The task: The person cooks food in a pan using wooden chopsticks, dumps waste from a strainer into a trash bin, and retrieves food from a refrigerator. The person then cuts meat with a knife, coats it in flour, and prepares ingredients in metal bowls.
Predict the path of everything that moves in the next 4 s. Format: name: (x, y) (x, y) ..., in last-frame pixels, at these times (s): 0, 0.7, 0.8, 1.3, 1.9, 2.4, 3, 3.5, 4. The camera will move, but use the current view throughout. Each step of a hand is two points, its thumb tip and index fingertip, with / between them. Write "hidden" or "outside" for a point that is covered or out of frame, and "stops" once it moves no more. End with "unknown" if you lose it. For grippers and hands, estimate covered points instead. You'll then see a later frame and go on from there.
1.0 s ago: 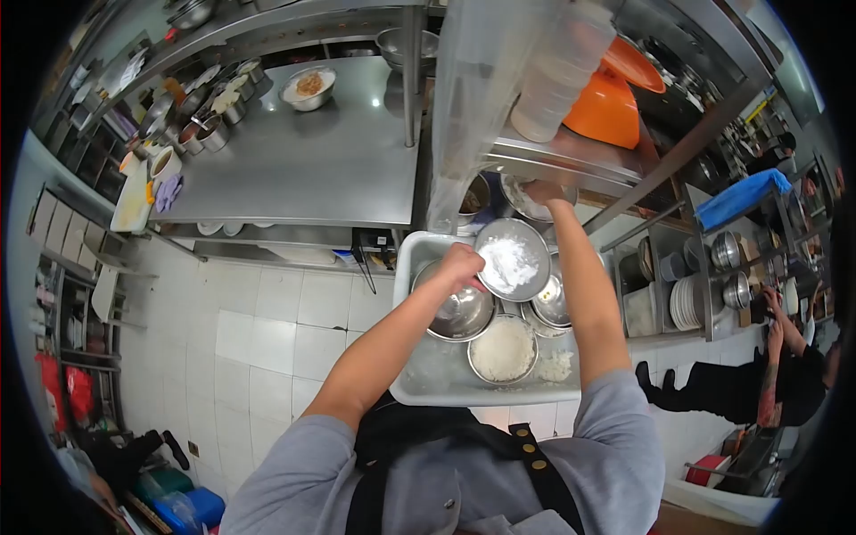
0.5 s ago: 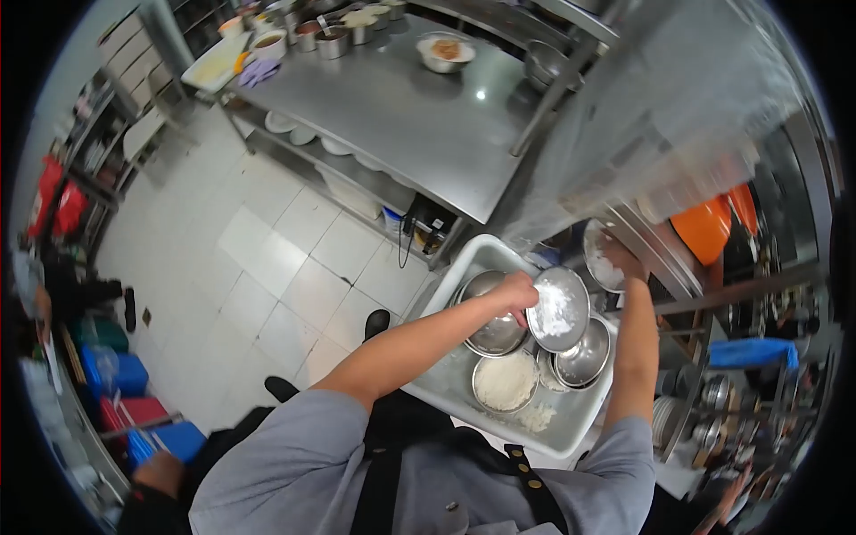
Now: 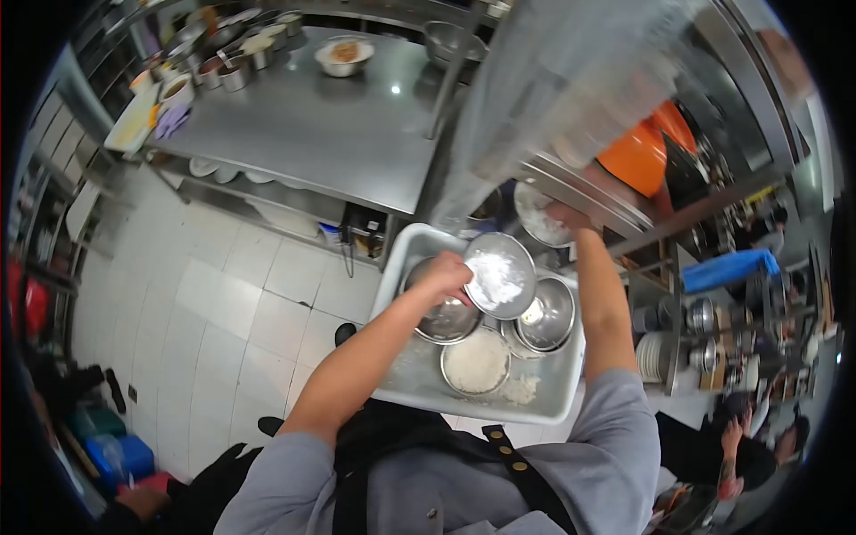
small steel bowl of white flour: (499, 276) (515, 272) (515, 271) (514, 269) (510, 276) (506, 275) (508, 268) (506, 270) (365, 213)
left hand: (472, 274)/(474, 272) (488, 267)/(490, 264) (488, 266)/(490, 264) (488, 263)/(488, 262) (483, 271)/(484, 267) (478, 273)/(482, 270) (480, 264)/(482, 263) (477, 265)/(480, 263) (328, 225)/(336, 221)
right hand: (549, 206)/(553, 196) (539, 207)/(540, 192) (546, 204)/(547, 191) (556, 193)/(555, 181) (537, 200)/(537, 188) (542, 199)/(549, 189) (541, 195)/(544, 182) (543, 235)/(540, 218) (425, 224)/(433, 185)

